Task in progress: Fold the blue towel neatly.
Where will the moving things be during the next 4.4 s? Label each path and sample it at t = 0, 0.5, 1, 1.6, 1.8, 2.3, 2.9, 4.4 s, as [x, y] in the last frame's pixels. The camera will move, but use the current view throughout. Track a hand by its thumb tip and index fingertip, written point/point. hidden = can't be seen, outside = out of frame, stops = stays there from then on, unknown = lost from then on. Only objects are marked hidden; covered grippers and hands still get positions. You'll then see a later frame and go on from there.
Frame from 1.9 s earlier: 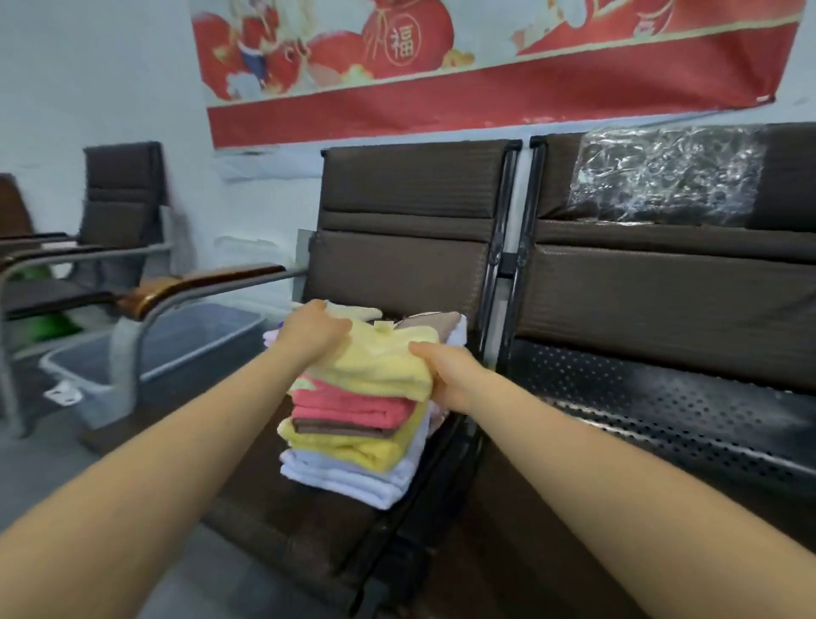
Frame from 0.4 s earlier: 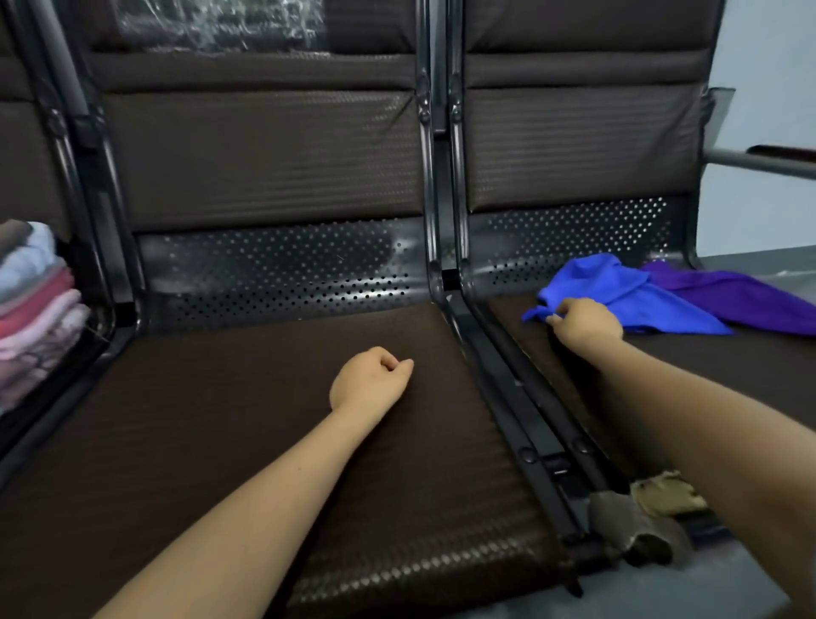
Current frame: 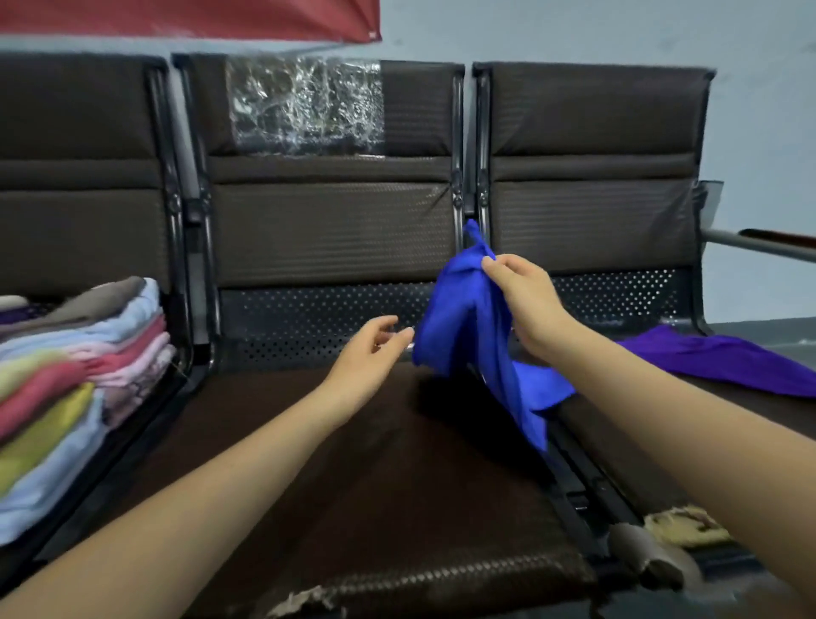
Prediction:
blue towel: [478, 329] [324, 412] [271, 382] [250, 469] [290, 479] [288, 508] [271, 488] [305, 479]
left hand: [408, 330]/[404, 318] [314, 357]/[312, 375] [142, 335]/[150, 349] [162, 302]/[188, 299] [208, 337]/[218, 322] [249, 399]/[258, 388] [278, 591]/[262, 556] [198, 445]/[195, 443]
right hand: [479, 262]/[476, 275] [386, 251]/[377, 267] [397, 246]/[391, 265] [405, 293]/[400, 302] [436, 346]/[434, 343] [328, 430]/[330, 438] [312, 531]/[311, 527] [410, 402]/[411, 418]

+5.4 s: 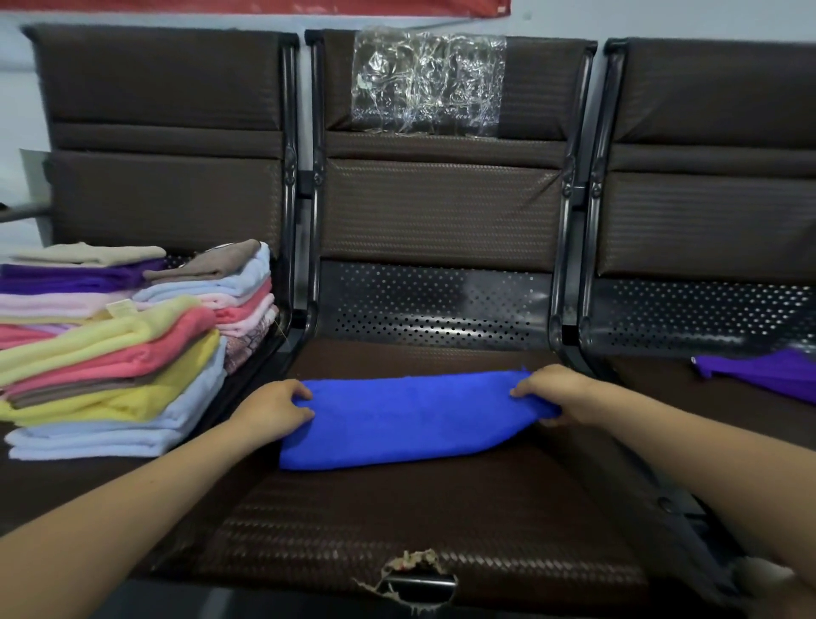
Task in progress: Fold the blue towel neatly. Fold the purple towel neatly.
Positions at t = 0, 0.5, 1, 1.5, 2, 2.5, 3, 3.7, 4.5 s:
blue towel: [411, 417] [365, 421] [371, 421] [318, 358] [125, 321] [137, 317] stops
purple towel: [768, 373] [768, 373] [768, 373] [768, 373] [768, 373] [768, 373] [768, 373] outside [578, 369]
left hand: [309, 409]/[308, 395] [280, 391]/[285, 397] [337, 402]/[327, 408] [280, 329]/[284, 332] [70, 323]/[61, 320] [303, 289]/[299, 305] [577, 387]/[570, 393] [566, 387]/[564, 389] [485, 284]/[494, 285]
right hand: [508, 394]/[516, 392] [348, 357]/[351, 365] [400, 399]/[419, 397] [340, 358]/[329, 362] [136, 318]/[147, 324] [430, 342]/[425, 352] [696, 369]/[706, 392] [692, 367]/[694, 371] [545, 224]/[540, 239]

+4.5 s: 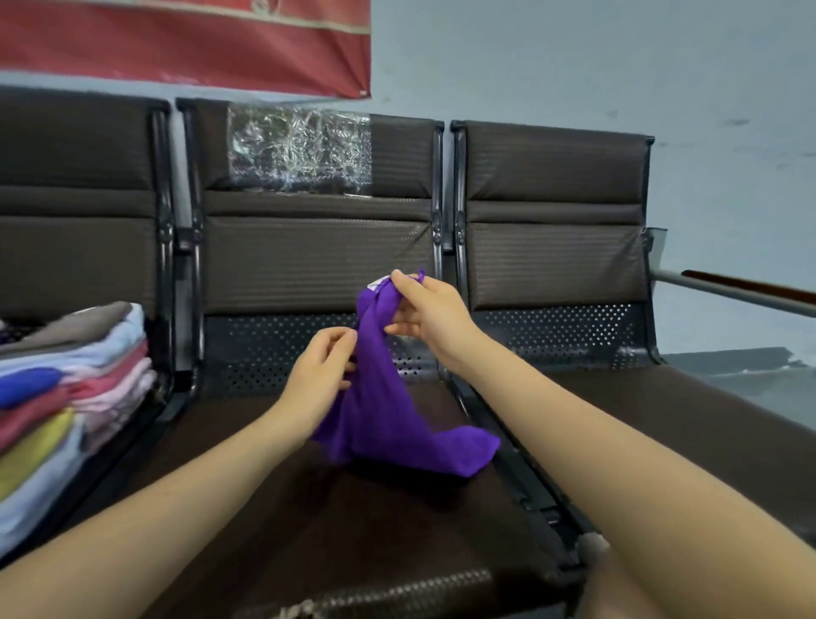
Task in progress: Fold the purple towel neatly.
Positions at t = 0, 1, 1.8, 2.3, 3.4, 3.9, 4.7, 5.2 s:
purple towel: [386, 402] [333, 394] [329, 403] [335, 476] [342, 444] [333, 453] [329, 501] [323, 473]
left hand: [350, 331]/[359, 331] [280, 380]/[265, 395] [165, 258]/[184, 269] [222, 382]/[216, 376] [317, 478]/[315, 456] [258, 487]/[260, 484] [225, 496]/[225, 509] [210, 445]/[203, 448]
right hand: [391, 276]/[387, 290] [430, 291]/[423, 304] [443, 266]/[433, 275] [426, 352]/[423, 354] [388, 470]/[390, 450] [425, 472]/[413, 446] [406, 460]/[419, 478] [388, 405]/[395, 407]

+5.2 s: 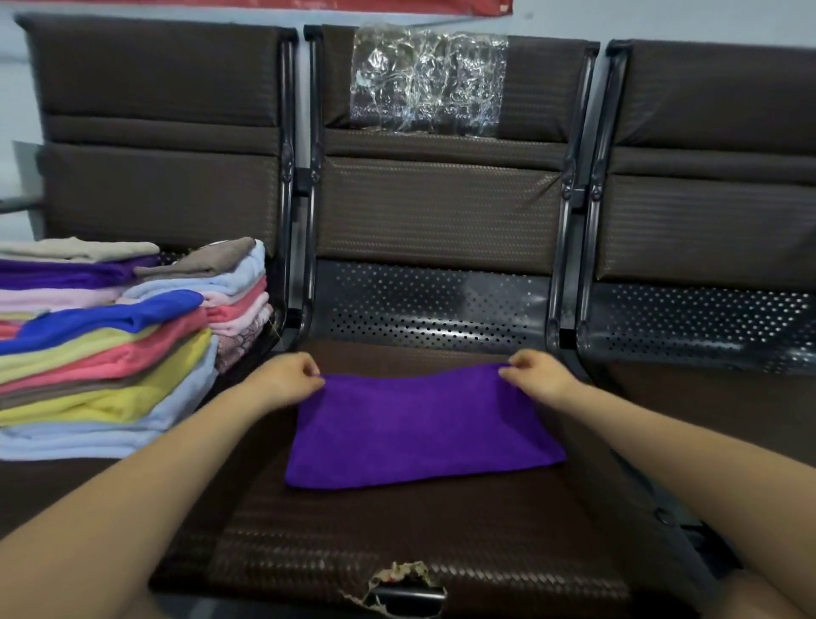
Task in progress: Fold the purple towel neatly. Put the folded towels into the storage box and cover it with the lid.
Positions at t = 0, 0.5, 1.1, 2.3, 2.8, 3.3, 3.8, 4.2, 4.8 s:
light yellow towel: [74, 350] [74, 350] [74, 350] [74, 350] [67, 396] [88, 419] [69, 417] outside outside
blue towel: [102, 319] [102, 319] [102, 319] [102, 319] [169, 312] [179, 302] [147, 304] [72, 108] outside
purple towel: [418, 428] [416, 433] [358, 440] [89, 277] [96, 344] [104, 349] [76, 352] outside outside
towel stack with coral, yellow and pale blue layers: [102, 385] [102, 385] [102, 385] [102, 385] [97, 404] [119, 415] [99, 413] outside outside
left hand: [322, 383]/[315, 385] [315, 401]/[306, 402] [277, 386]/[284, 403] [30, 230]/[28, 238] [49, 345]/[74, 380] [74, 391]/[96, 379] [9, 378]/[51, 385] outside unknown
right hand: [497, 374]/[502, 376] [489, 407]/[498, 409] [320, 379]/[326, 390] [98, 262]/[132, 268] [81, 349]/[122, 375] [107, 345]/[99, 351] [103, 332]/[104, 343] [14, 92]/[3, 113] outside

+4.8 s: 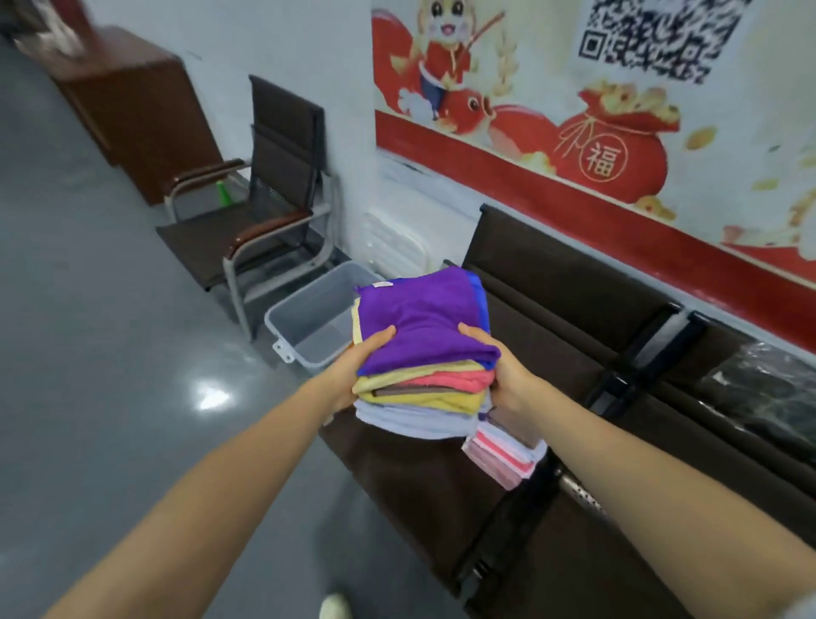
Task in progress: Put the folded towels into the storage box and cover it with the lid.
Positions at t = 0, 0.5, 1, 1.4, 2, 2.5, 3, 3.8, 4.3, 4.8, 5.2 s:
light yellow towel: [411, 374] [248, 336] [208, 232] [242, 195] [327, 294] [341, 325] [333, 308] stops
blue towel: [481, 303] [311, 275] [257, 189] [290, 175] [360, 289] [372, 320] [365, 320] stops
purple towel: [423, 319] [267, 294] [223, 204] [263, 180] [341, 285] [355, 313] stops
towel stack with coral, yellow and pale blue layers: [421, 373] [266, 338] [221, 236] [253, 201] [333, 298] [351, 322] [350, 314] stops
left hand: [398, 333]/[410, 339] [245, 300]/[264, 314] [200, 198]/[219, 222] [248, 176]/[257, 191] [331, 282]/[332, 285] [343, 311]/[347, 310] [342, 276]/[344, 282] [421, 314]/[417, 318] [451, 374]/[444, 374] [447, 377]/[447, 386] [437, 367]/[438, 377]
right hand: [449, 331]/[439, 338] [269, 294]/[286, 310] [235, 200]/[241, 217] [256, 174]/[274, 200] [345, 290]/[346, 296] [357, 322]/[361, 325] [358, 293]/[348, 294] [459, 356]/[452, 362] [463, 385]/[460, 410] [460, 393]/[457, 400] [451, 382]/[449, 388]

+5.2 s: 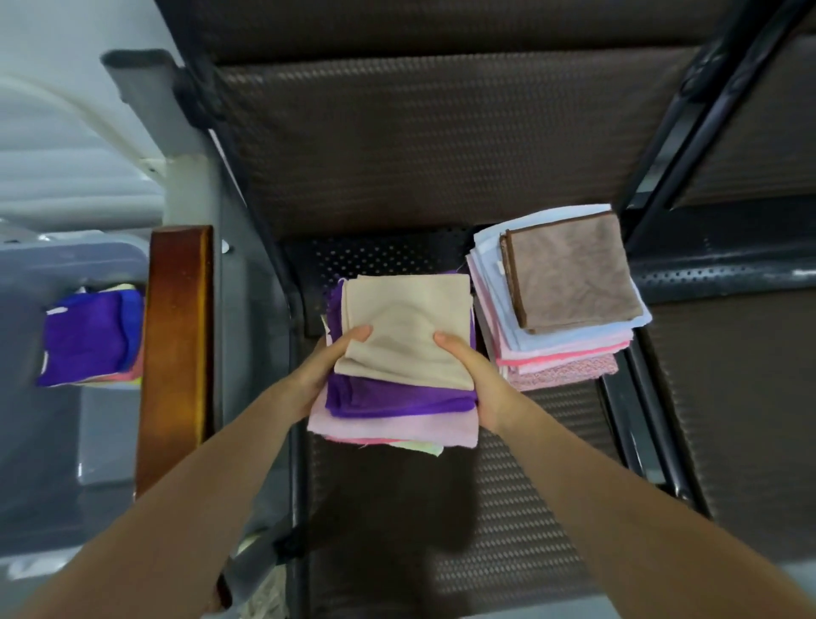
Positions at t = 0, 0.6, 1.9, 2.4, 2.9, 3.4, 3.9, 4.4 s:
towel stack with beige top: [399, 357] [26, 196] [86, 443] [85, 427] [85, 427] [85, 427] hidden hidden
towel stack with brown top: [561, 291] [561, 291] [561, 291] [561, 291] [561, 291] [561, 291] [549, 292] [537, 297]
left hand: [371, 334]/[375, 331] outside [48, 429]/[54, 419] outside outside [446, 293]/[440, 303] [553, 272]/[509, 290] [541, 280]/[516, 293]
right hand: [430, 340]/[420, 340] [20, 139]/[77, 160] [76, 425]/[115, 421] [40, 436]/[79, 430] [37, 242]/outside [611, 277]/[621, 286] [584, 270]/[580, 282] [571, 281]/[566, 290]

